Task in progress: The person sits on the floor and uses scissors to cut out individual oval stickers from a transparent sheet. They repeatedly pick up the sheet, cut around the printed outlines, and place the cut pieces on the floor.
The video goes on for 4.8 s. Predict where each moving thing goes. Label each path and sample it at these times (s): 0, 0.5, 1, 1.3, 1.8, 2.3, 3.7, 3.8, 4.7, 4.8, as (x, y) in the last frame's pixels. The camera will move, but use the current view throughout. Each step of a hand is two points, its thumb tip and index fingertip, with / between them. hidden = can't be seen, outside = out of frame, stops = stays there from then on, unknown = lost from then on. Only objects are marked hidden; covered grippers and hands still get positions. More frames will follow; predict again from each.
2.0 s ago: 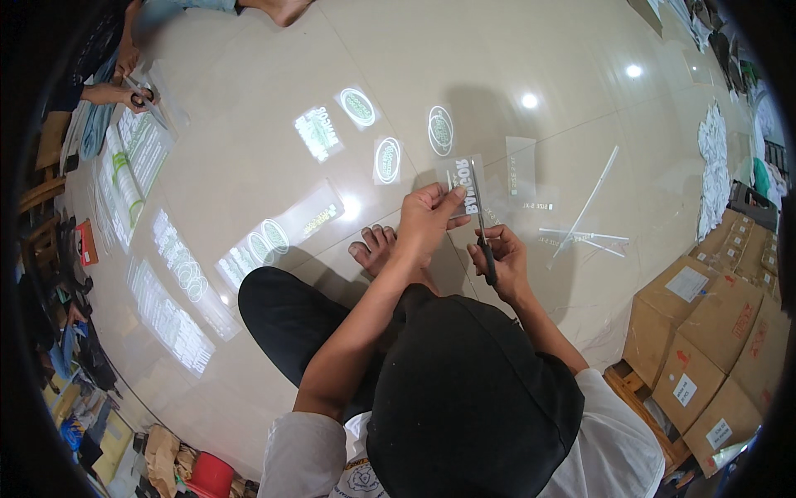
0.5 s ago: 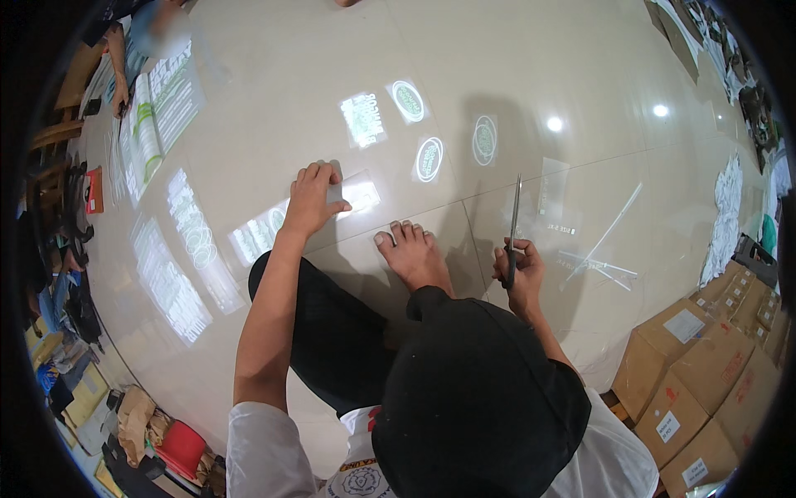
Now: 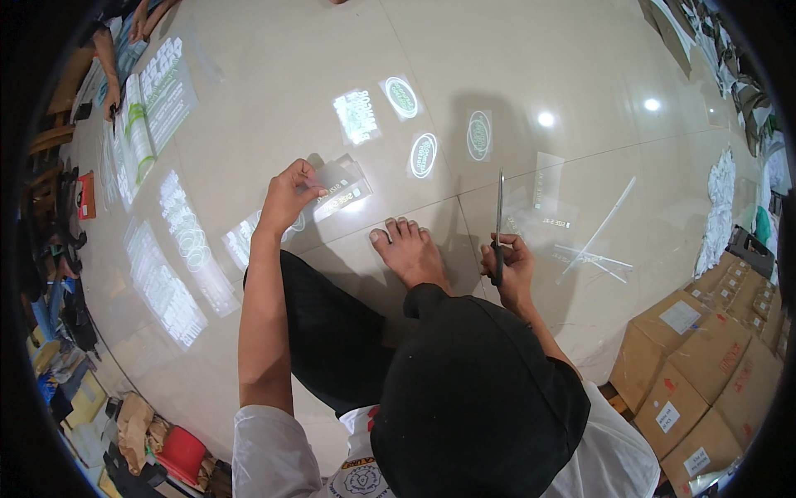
black-handled scissors: (499, 237) (483, 226) (440, 162) (430, 151) (538, 149) (573, 233) (495, 257) stops
transparent printed sticker strip: (301, 209) (296, 204) (332, 207) (363, 206) (412, 180) (482, 171) (487, 195) stops
left hand: (321, 192)/(314, 181) (313, 183)/(309, 174) (397, 199)/(392, 174) (403, 233)/(426, 235) (356, 178)/(387, 138) (458, 157)/(465, 135) (450, 185)/(466, 164) (449, 185)/(467, 166) (452, 185)/(475, 170) (453, 185)/(476, 172)
right hand: (484, 248)/(493, 238) (469, 238)/(479, 226) (418, 185)/(431, 165) (407, 178)/(423, 156) (508, 166)/(521, 149) (552, 242)/(561, 230) (481, 274)/(487, 253) stops

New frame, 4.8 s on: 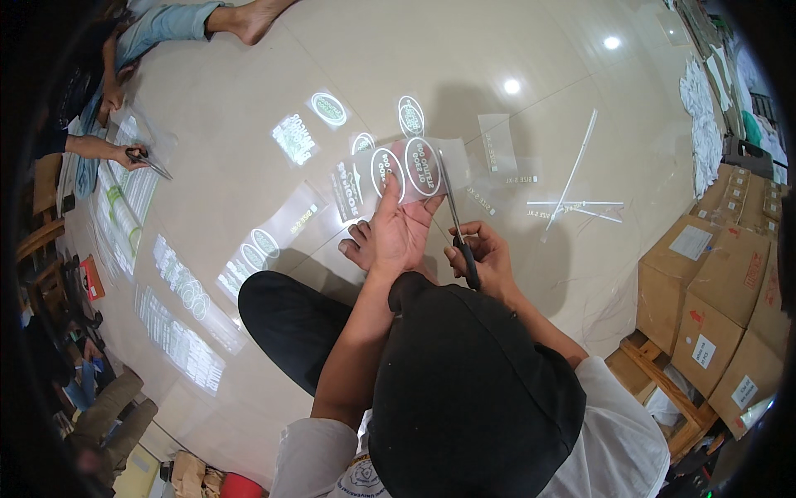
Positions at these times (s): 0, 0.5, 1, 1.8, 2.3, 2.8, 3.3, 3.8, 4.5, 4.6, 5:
black-handled scissors: (459, 234) (471, 235) (470, 236) (482, 235) (489, 226) (492, 207) (395, 152) (414, 193) (391, 217) stops
transparent printed sticker strip: (392, 176) (405, 180) (404, 184) (433, 188) (436, 189) (426, 188) (326, 192) (321, 179) (327, 181) stops
left hand: (386, 174)/(409, 155) (402, 180)/(423, 166) (402, 185)/(416, 162) (435, 186)/(447, 167) (444, 187)/(461, 175) (427, 188)/(440, 176) (330, 193)/(338, 173) (323, 183)/(325, 165) (331, 183)/(334, 163) stops
right hand: (446, 251)/(451, 233) (456, 253)/(461, 235) (455, 253)/(457, 232) (469, 244)/(474, 237) (477, 235)/(480, 232) (475, 219)/(482, 212) (378, 179)/(390, 157) (403, 209)/(410, 197) (386, 238)/(390, 221) stops

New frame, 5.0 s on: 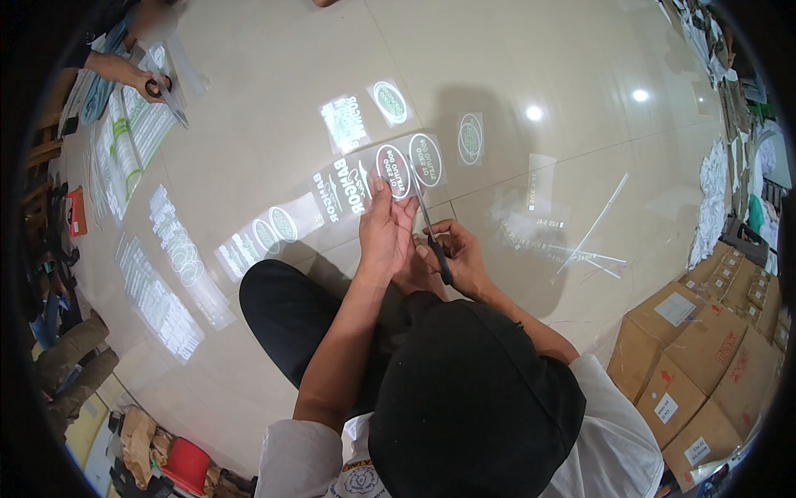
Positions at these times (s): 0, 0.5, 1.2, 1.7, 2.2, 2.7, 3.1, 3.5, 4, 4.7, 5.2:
black-handled scissors: (430, 232) (434, 232) (443, 226) (442, 216) (451, 177) (456, 225) (436, 235) (434, 239) (428, 230) stops
transparent printed sticker strip: (376, 178) (378, 179) (392, 186) (385, 192) (388, 186) (373, 168) (369, 167) (361, 168) (371, 177) stops
left hand: (380, 183)/(386, 163) (383, 182)/(390, 163) (403, 190)/(410, 171) (405, 192)/(412, 178) (395, 188)/(408, 168) (372, 174)/(383, 158) (369, 175)/(377, 158) (361, 174)/(371, 158) (375, 180)/(381, 156) (376, 179)/(388, 162) (376, 181)/(387, 162)
right hand: (421, 250)/(426, 234) (423, 250)/(429, 235) (431, 240)/(437, 229) (431, 228)/(437, 221) (428, 194)/(441, 180) (440, 243)/(447, 224) (426, 264)/(432, 241) (424, 269)/(428, 247) (420, 256)/(426, 234) stops

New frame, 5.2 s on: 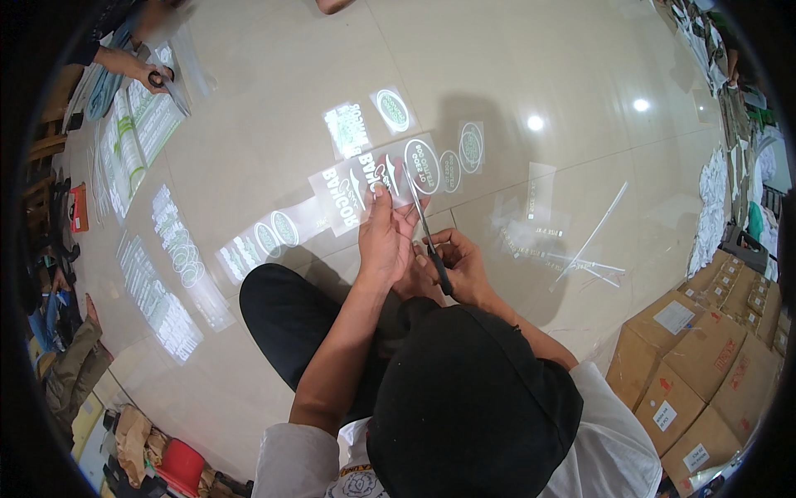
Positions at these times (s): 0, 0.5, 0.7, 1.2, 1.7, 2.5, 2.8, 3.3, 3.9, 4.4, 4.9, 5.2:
black-handled scissors: (428, 237) (432, 236) (432, 235) (435, 228) (433, 219) (463, 167) (467, 165) (420, 237) (397, 223) (391, 222) (389, 219) (385, 213)
transparent printed sticker strip: (374, 182) (381, 191) (381, 192) (382, 197) (391, 197) (398, 187) (387, 169) (378, 160) (352, 160) (343, 161) stops
left hand: (378, 187)/(391, 169) (387, 194)/(397, 176) (389, 194)/(398, 176) (398, 197)/(406, 180) (403, 201)/(417, 193) (386, 198)/(405, 178) (377, 186)/(389, 167) (365, 177)/(374, 157) (337, 181)/(348, 162) (328, 179)/(341, 159) stops
right hand: (421, 261)/(427, 242) (420, 255)/(429, 238) (421, 254)/(429, 240) (424, 246)/(432, 235) (424, 236)/(433, 233) (439, 195)/(451, 169) (446, 192)/(456, 169) (415, 268)/(421, 243) (390, 250)/(396, 224) (385, 246)/(391, 223) (384, 241)/(390, 219) (377, 234)/(385, 214)

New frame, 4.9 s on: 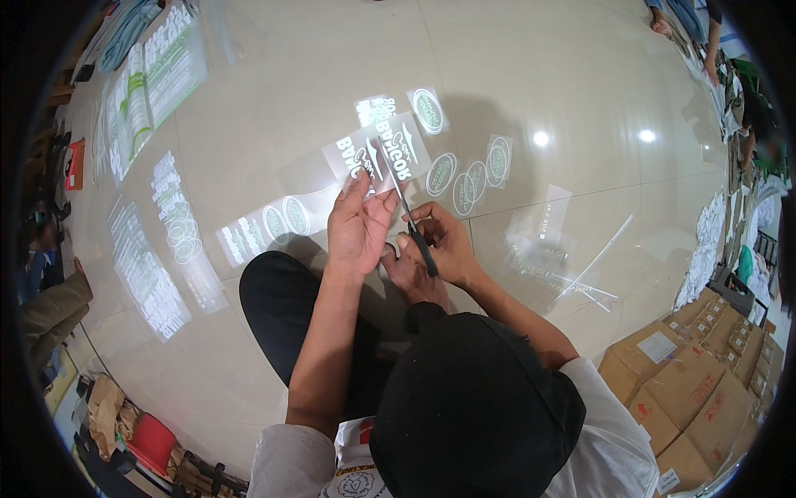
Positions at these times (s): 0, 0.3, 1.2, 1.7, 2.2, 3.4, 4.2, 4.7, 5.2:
black-handled scissors: (410, 222) (408, 215) (393, 190) (380, 172) (406, 160) (517, 261) (510, 272) stops
transparent printed sticker strip: (376, 157) (370, 153) (350, 156) (344, 144) (343, 140) (492, 203) (509, 207) (511, 205) (516, 218)
clear Bangor logo sticker: hidden hidden (389, 149) (374, 136) (380, 123) stops
left hand: (361, 173)/(375, 155) (357, 170)/(372, 154) (352, 166)/(364, 160) (344, 149)/(352, 147) (348, 150)/(355, 141) (495, 200)/(496, 198) (512, 206)/(512, 206) (514, 204)/(514, 205) (515, 217)/(515, 221)
right hand: (403, 243)/(411, 222) (398, 235)/(407, 216) (382, 208)/(392, 199) (371, 186)/(379, 182) (389, 176)/(405, 161) (503, 269)/(510, 256) (496, 287)/(502, 271) stops

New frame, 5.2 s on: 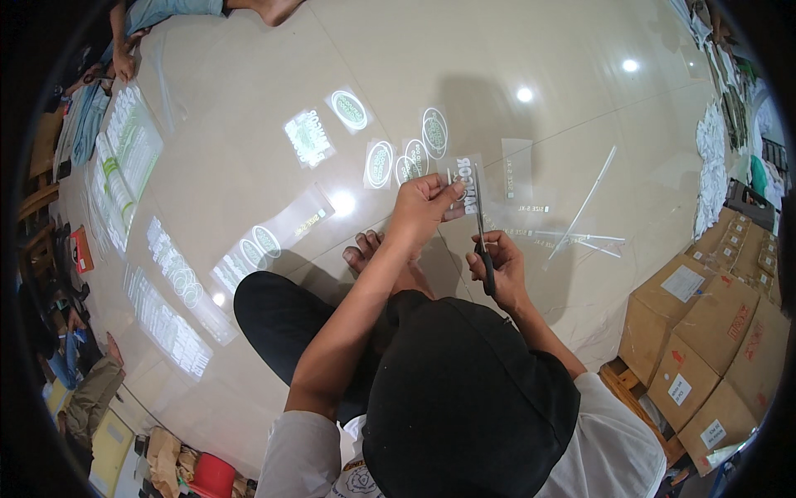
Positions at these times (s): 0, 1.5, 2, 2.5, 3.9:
black-handled scissors: (481, 238) (496, 243) (495, 242) (506, 234) (463, 224)
transparent printed sticker strip: (463, 186) (482, 212) (484, 218) (311, 139) (308, 138)
left hand: (460, 185)/(464, 189) (483, 210)/(487, 212) (483, 216)/(486, 219) (321, 146)/(314, 149) (277, 211)/(273, 206)
right hand: (468, 255)/(475, 241) (480, 254)/(487, 245) (483, 253)/(488, 250) (492, 241)/(497, 235) (446, 239)/(456, 223)

